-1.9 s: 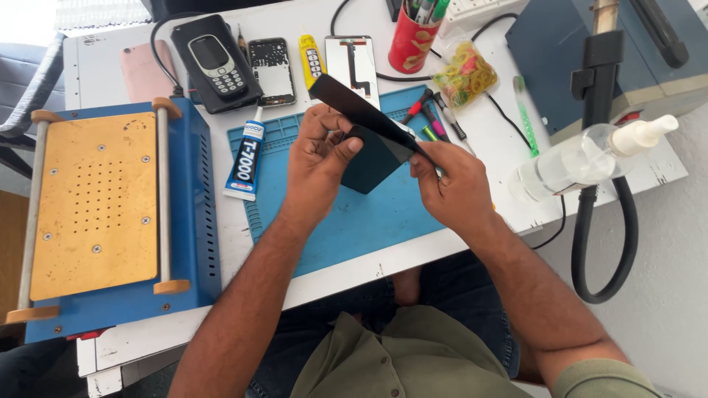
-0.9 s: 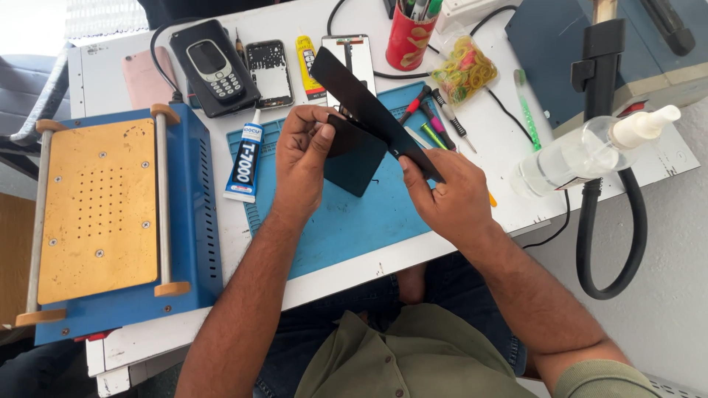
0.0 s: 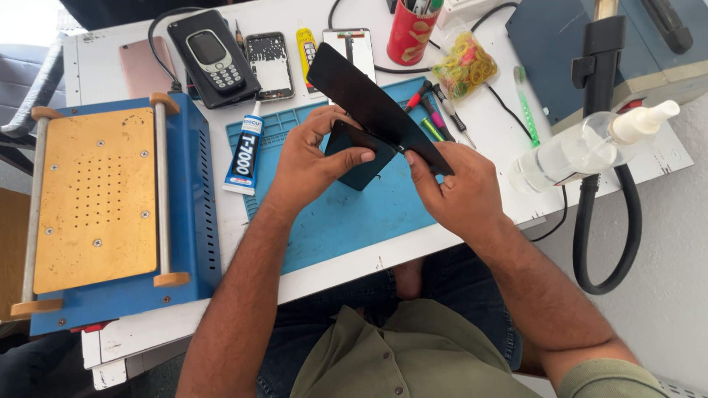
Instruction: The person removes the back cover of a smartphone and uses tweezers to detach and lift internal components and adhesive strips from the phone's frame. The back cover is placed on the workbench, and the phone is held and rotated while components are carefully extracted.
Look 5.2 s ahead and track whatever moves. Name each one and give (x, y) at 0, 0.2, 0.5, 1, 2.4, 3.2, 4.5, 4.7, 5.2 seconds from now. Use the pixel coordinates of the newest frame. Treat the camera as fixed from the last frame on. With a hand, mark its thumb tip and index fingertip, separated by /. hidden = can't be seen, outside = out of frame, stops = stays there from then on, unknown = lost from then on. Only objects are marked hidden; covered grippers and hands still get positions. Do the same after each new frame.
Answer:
smartphone frame with black inner plate: hidden hidden hidden hidden (364, 117) (364, 123) (371, 95) (368, 94) (319, 84)
black display panel with copper backing: (356, 154) (356, 156) (358, 156) (357, 155) (353, 152) (348, 152) (357, 135) (355, 128) (332, 93)
thin black plastic cover sheet: (378, 108) (367, 111) (366, 113) (366, 109) (383, 147) (371, 136) (440, 118) stops
left hand: (375, 159)/(364, 137) (371, 155)/(361, 132) (369, 156)/(364, 134) (363, 149)/(356, 141) (362, 163)/(360, 148) (359, 166)/(361, 146) (361, 138)/(356, 123) (359, 128)/(353, 97) (314, 112)/(300, 65)
right hand: (410, 158)/(415, 155) (408, 161)/(409, 151) (410, 165)/(413, 152) (400, 160)/(404, 157) (394, 190)/(395, 180) (385, 189)/(388, 177) (468, 150)/(503, 121) (426, 166)/(428, 140) (325, 144)/(350, 92)

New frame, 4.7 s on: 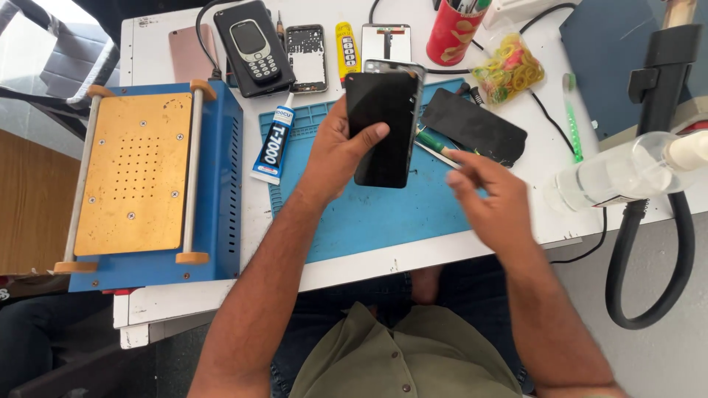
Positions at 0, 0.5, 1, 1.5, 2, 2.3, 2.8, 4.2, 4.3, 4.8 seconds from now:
smartphone frame with black inner plate: (398, 94) (349, 81) (363, 81) (377, 84) (404, 63) (427, 58) (417, 54) (422, 62) stops
black display panel with copper backing: (382, 128) (361, 91) (370, 89) (406, 84) (427, 69) (443, 65) (443, 67) (437, 69) (439, 70) (443, 73)
left hand: (385, 128)/(383, 96) (340, 110)/(333, 61) (351, 120)/(350, 78) (344, 95)/(353, 70) (365, 111)/(363, 111) (379, 129)/(370, 114) (365, 113)/(363, 100) (377, 129)/(375, 119) (379, 130)/(378, 122) (377, 130)/(376, 114)
right hand: (451, 173)/(457, 146) (350, 142)/(381, 90) (359, 138)/(383, 91) (386, 132)/(385, 88) (402, 112)/(397, 77) (408, 100)/(414, 66) (406, 95)/(420, 63) (389, 114)/(404, 69) stops

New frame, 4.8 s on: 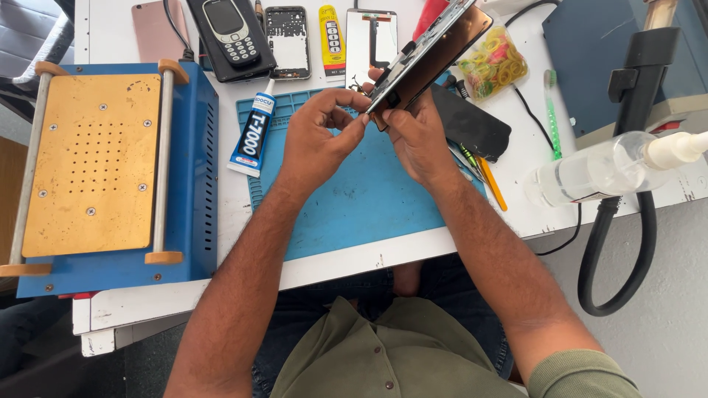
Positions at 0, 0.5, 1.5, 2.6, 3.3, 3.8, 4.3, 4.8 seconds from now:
smartphone frame with black inner plate: (419, 53) (398, 57) (338, 58) (307, 76) (295, 90) (298, 95) (310, 103) (311, 102)
black display panel with copper backing: (436, 64) (412, 55) (345, 58) (313, 68) (328, 62) (344, 65) (360, 72) (366, 73)
left hand: (366, 122)/(366, 106) (358, 120)/(359, 80) (362, 109)/(364, 102) (343, 101)/(282, 36) (307, 86)/(300, 66) (296, 79)/(308, 68) (301, 77)/(319, 69) (296, 80)/(322, 64)
right hand: (383, 108)/(395, 59) (360, 128)/(379, 65) (365, 124)/(368, 81) (355, 128)/(356, 115) (374, 118)/(377, 107) (387, 102)/(397, 62) (388, 93)/(387, 70) (396, 89)/(391, 68)

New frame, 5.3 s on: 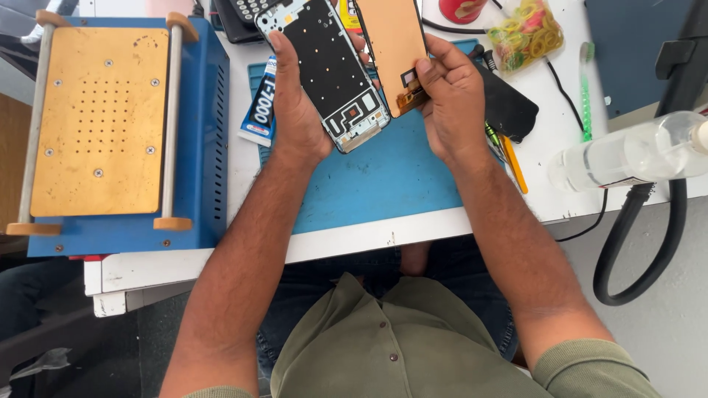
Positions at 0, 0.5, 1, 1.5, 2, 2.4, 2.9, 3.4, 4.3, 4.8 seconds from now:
smartphone frame with black inner plate: (323, 66) (323, 70) (323, 70) (314, 70) (299, 61) (301, 61) (308, 63) (318, 74) (331, 45) (310, 41)
black display panel with copper backing: (395, 46) (399, 50) (402, 48) (431, 39) (372, 133) (361, 171) stops
small translucent adhesive strip: (363, 139) (364, 140) (364, 139) (355, 141) (347, 131) (347, 136) (344, 136) (346, 141) (351, 128) (342, 120)
left hand: (273, 32)/(350, 34) (273, 37)/(349, 30) (271, 39)/(347, 28) (253, 40)/(334, 25) (229, 43)/(308, 16) (236, 46)/(316, 21) (245, 44)/(325, 25) (255, 38)/(334, 35) (278, 40)/(360, 27) (255, 46)/(334, 19)
right hand: (420, 55)/(412, 32) (425, 57)/(418, 35) (430, 57)/(423, 34) (448, 38)/(449, 11) (391, 106)/(380, 100) (374, 135)/(373, 125) (367, 141)/(360, 121) (366, 144)/(365, 132) (388, 95)/(384, 93) (370, 116)/(363, 96)

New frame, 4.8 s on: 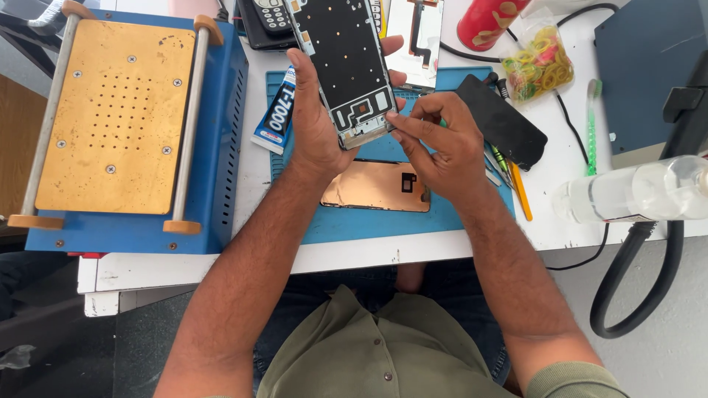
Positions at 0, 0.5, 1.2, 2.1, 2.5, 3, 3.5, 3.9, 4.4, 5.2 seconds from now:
smartphone frame with black inner plate: (344, 57) (348, 61) (342, 64) (361, 60) (344, 57) (333, 62) (331, 51) (338, 51) (343, 55) (349, 60)
small translucent adhesive strip: (366, 137) (367, 139) (369, 136) (383, 135) (379, 146) (375, 166) hidden hidden hidden hidden
left hand: (290, 59)/(368, 39) (299, 64)/(373, 40) (322, 86)/(365, 49) (360, 106)/(383, 62) (349, 107)/(369, 49) (324, 95)/(368, 54) (319, 92)/(358, 46) (326, 87)/(367, 47) (334, 88)/(366, 46) (322, 78)/(378, 49)
right hand: (392, 135)/(389, 115) (389, 141)/(388, 128) (384, 135)/(386, 123) (389, 136)/(393, 136) (385, 151)/(391, 153) (386, 180)/(392, 181) (392, 137)/(389, 121) (369, 162)/(371, 124) (365, 164)/(377, 146) (389, 145)/(395, 142)

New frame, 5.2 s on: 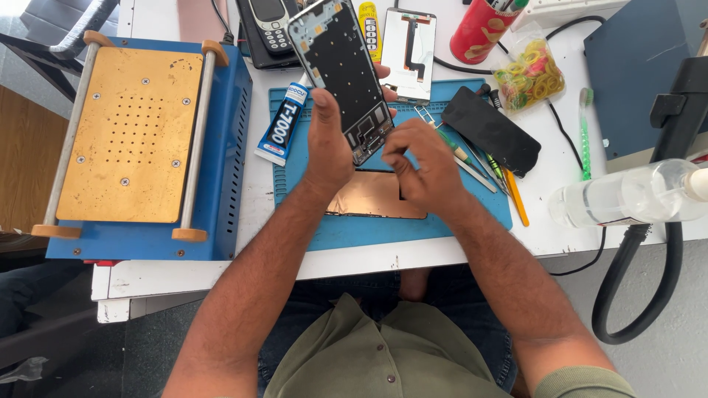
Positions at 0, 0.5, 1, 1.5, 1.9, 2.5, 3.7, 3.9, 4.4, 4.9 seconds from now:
smartphone frame with black inner plate: (342, 77) (329, 74) (334, 73) (330, 76) (328, 76) (322, 74) (345, 79) (339, 79) (342, 82) (367, 91)
small translucent adhesive strip: hidden hidden hidden (446, 164) (491, 144) (590, 96) hidden hidden hidden hidden
left hand: (317, 95)/(369, 67) (288, 80)/(355, 54) (316, 102)/(363, 66) (306, 96)/(358, 65) (308, 98)/(357, 62) (302, 92)/(352, 63) (317, 97)/(371, 70) (308, 91)/(363, 66) (321, 84)/(369, 83) (331, 80)/(392, 101)
right hand: (382, 155)/(388, 152) (367, 194)/(374, 182) (381, 207)/(389, 196) (450, 172)/(441, 164) (502, 151)/(481, 146) (567, 102)/(550, 118) (381, 162)/(378, 157) (380, 157)/(382, 154) (369, 170)/(368, 162) (376, 172)/(373, 169)

